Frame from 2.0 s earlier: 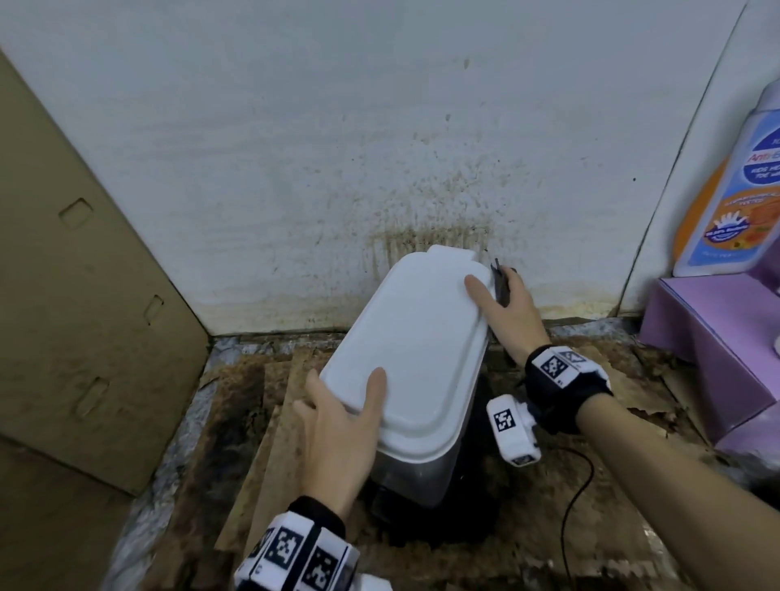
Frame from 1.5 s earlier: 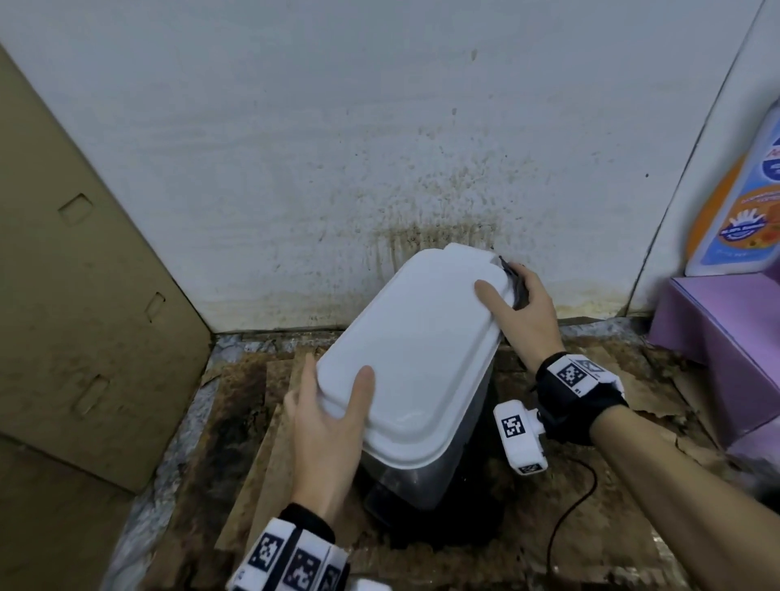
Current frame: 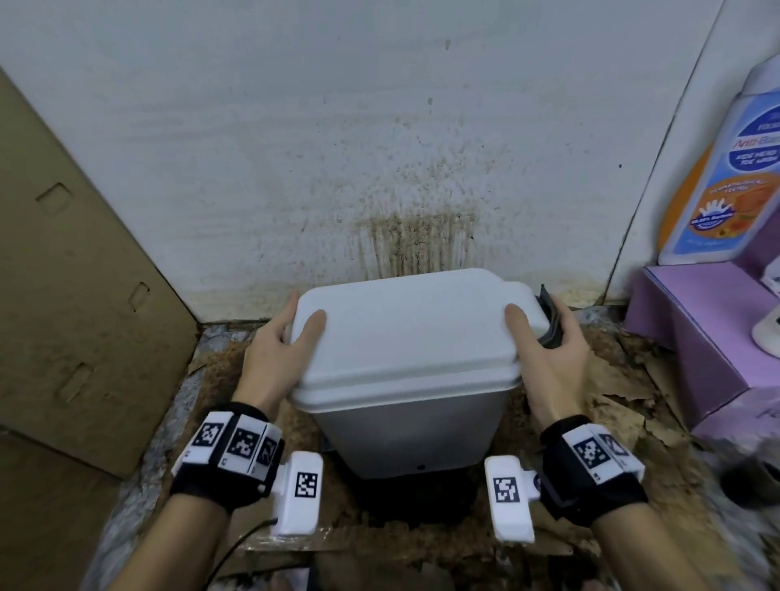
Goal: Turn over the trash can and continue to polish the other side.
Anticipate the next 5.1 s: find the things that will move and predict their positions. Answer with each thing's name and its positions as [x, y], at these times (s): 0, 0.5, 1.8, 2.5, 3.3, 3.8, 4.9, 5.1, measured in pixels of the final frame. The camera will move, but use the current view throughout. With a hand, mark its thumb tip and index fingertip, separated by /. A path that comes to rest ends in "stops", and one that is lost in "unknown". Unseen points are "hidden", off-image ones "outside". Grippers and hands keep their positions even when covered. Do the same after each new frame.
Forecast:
grey trash can with white lid: [414, 372] [405, 373] [324, 368] [317, 363] stops
dark folded sandpaper: [550, 319] [543, 330] [354, 332] [337, 326] [404, 365] [343, 336] [410, 372] [353, 340]
left hand: [319, 306]/[294, 286] [314, 307]/[291, 287] [327, 274]/[336, 244] [322, 274]/[332, 245] [324, 280]/[323, 245] [319, 284]/[317, 250] [311, 281]/[312, 246] [310, 282]/[310, 246]
right hand: [515, 307]/[548, 289] [532, 314]/[545, 298] [361, 310]/[394, 271] [342, 322]/[352, 282] [411, 360]/[418, 333] [351, 337]/[360, 297] [418, 365]/[427, 339] [362, 333]/[374, 299]

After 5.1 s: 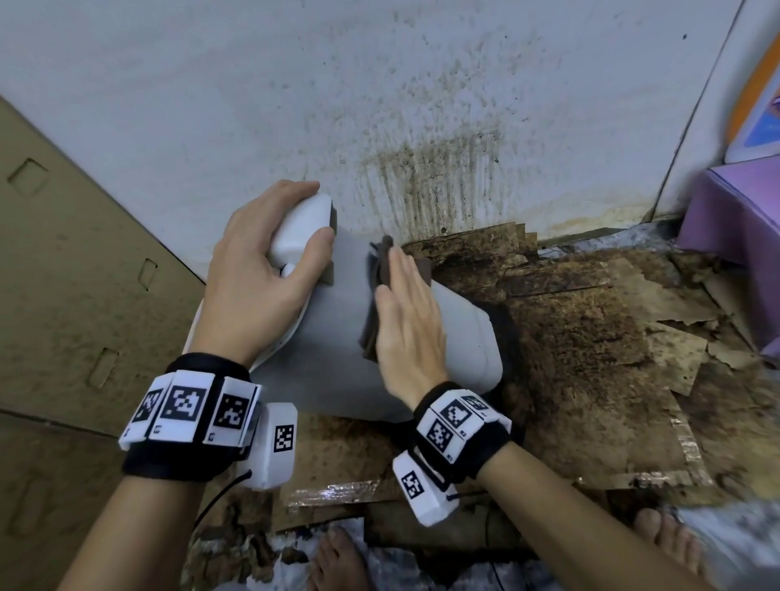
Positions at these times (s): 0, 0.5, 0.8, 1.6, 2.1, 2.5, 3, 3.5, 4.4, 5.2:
dark folded sandpaper: [379, 295] [421, 315] [477, 343] [368, 295] [458, 330] [341, 288] [353, 266] [345, 273] [432, 306] [442, 325]
right hand: [389, 285]/[397, 245] [427, 314]/[431, 273] [482, 340]/[487, 311] [380, 296]/[382, 249] [469, 330]/[470, 299] [354, 269]/[350, 225] [360, 250]/[357, 214] [355, 265]/[353, 220] [439, 293]/[434, 261] [455, 327]/[451, 290]

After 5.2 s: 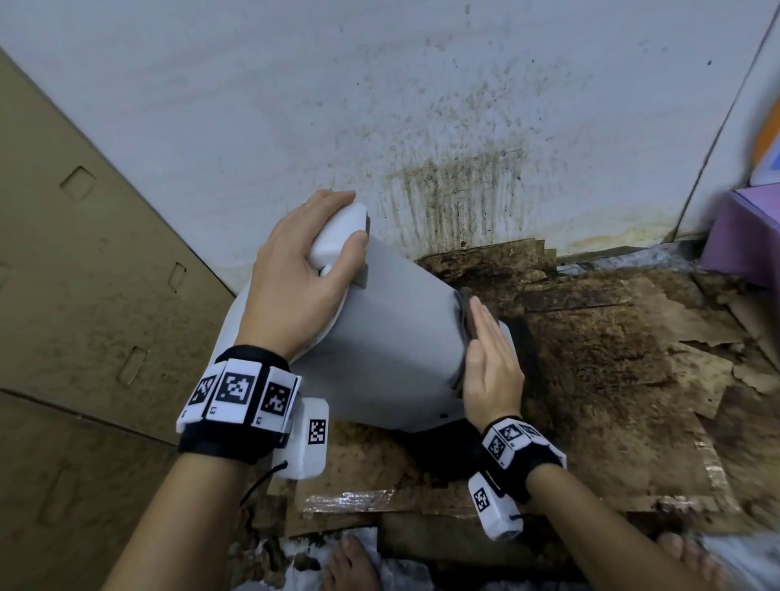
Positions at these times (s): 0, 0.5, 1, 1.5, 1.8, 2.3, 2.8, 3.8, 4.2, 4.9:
dark folded sandpaper: [466, 335] [481, 340] [380, 292] [480, 343] [458, 323] [380, 279] [499, 339] [488, 343] [457, 320] [402, 284]
right hand: [479, 338]/[475, 301] [496, 338]/[496, 310] [394, 294]/[397, 249] [495, 340]/[491, 308] [471, 317]/[469, 284] [387, 268]/[387, 229] [503, 331]/[501, 308] [495, 336]/[499, 311] [457, 315]/[469, 287] [409, 283]/[406, 248]

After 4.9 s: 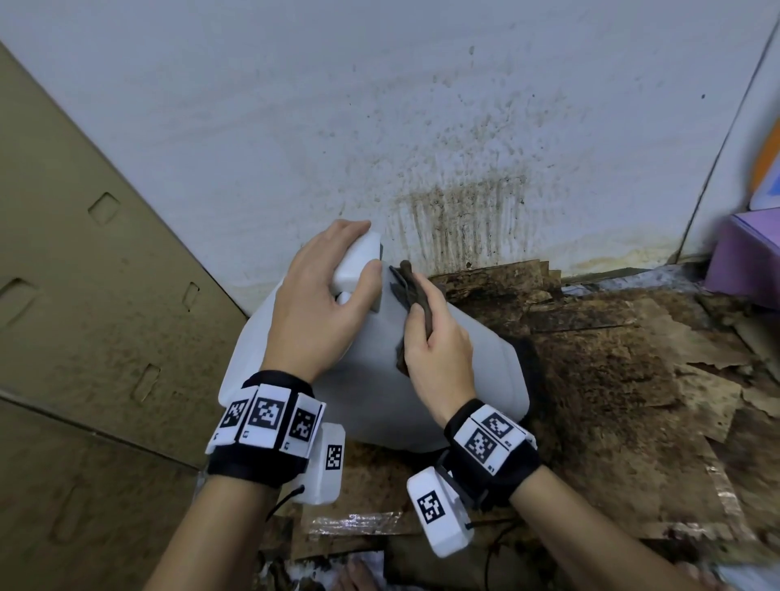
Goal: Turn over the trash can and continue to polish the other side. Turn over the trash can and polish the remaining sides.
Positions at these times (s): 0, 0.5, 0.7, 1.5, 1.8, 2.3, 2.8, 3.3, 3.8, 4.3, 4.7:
grey trash can with white lid: [372, 356] [380, 346] [380, 348] [457, 358] [472, 364] [473, 367] [483, 361] [476, 356] [485, 349] [494, 341] [500, 336]
dark folded sandpaper: [411, 307] [429, 251] [439, 248] [595, 269] [632, 293] [632, 322] [649, 354] [703, 314] [582, 267] [619, 293] [593, 350]
left hand: [371, 262]/[370, 223] [393, 259]/[386, 218] [389, 244]/[392, 210] [361, 300]/[351, 286] [365, 317]/[340, 317] [369, 294]/[346, 276] [372, 283]/[361, 269] [408, 312]/[335, 329] [494, 338]/[368, 333] [475, 318]/[379, 296] [449, 281]/[426, 247]
right hand: [417, 307]/[414, 272] [442, 245]/[452, 199] [442, 245]/[432, 200] [562, 264]/[562, 228] [592, 272]/[603, 243] [577, 299]/[608, 261] [616, 324]/[653, 298] [681, 284]/[696, 271] [551, 285]/[536, 254] [560, 294]/[554, 260] [535, 321]/[589, 296]

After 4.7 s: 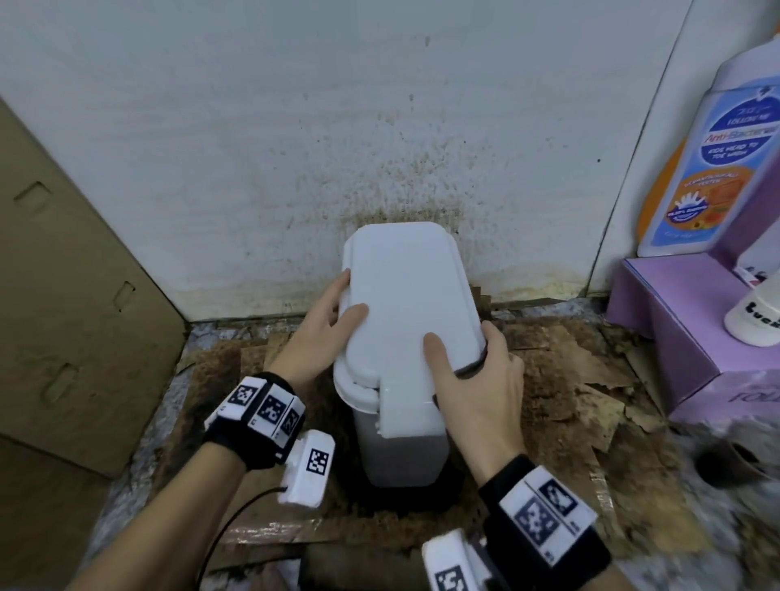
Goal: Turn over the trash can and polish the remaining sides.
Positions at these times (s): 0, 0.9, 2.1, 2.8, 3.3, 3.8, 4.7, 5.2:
grey trash can with white lid: [406, 347] [375, 364] [370, 361] [375, 361] [374, 364] [373, 364] [333, 362] [325, 361]
dark folded sandpaper: [477, 362] [446, 372] [350, 339] [367, 304] [362, 360] [398, 331] [382, 356] [366, 371]
left hand: [366, 296]/[352, 265] [327, 320]/[334, 291] [318, 319]/[326, 297] [318, 345]/[313, 308] [313, 347]/[316, 311] [318, 346]/[315, 309] [351, 347]/[332, 305] [317, 353]/[295, 299]
right hand: [429, 335]/[481, 317] [438, 354]/[463, 318] [343, 344]/[345, 304] [371, 316]/[363, 280] [353, 395]/[368, 351] [405, 339]/[403, 307] [381, 352]/[382, 318] [367, 360]/[366, 335]

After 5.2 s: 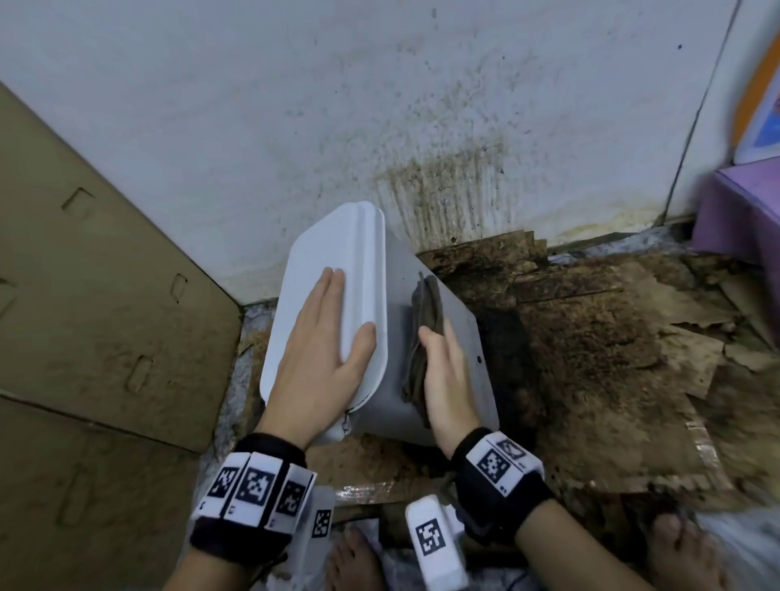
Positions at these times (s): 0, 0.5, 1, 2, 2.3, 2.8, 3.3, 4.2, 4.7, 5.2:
grey trash can with white lid: [378, 329] [374, 328] [371, 330] [369, 328] [370, 329] [366, 331] [365, 332] [359, 325] stops
dark folded sandpaper: [423, 335] [443, 356] [457, 370] [466, 381] [460, 378] [463, 381] [466, 385] [382, 293] [427, 312] [444, 328]
left hand: [368, 321]/[336, 267] [364, 325]/[327, 273] [355, 327]/[320, 274] [357, 325]/[322, 273] [363, 325]/[326, 273] [353, 326]/[319, 274] [349, 325]/[316, 275] [359, 324]/[327, 268] [350, 326]/[319, 271] [349, 328]/[319, 270]

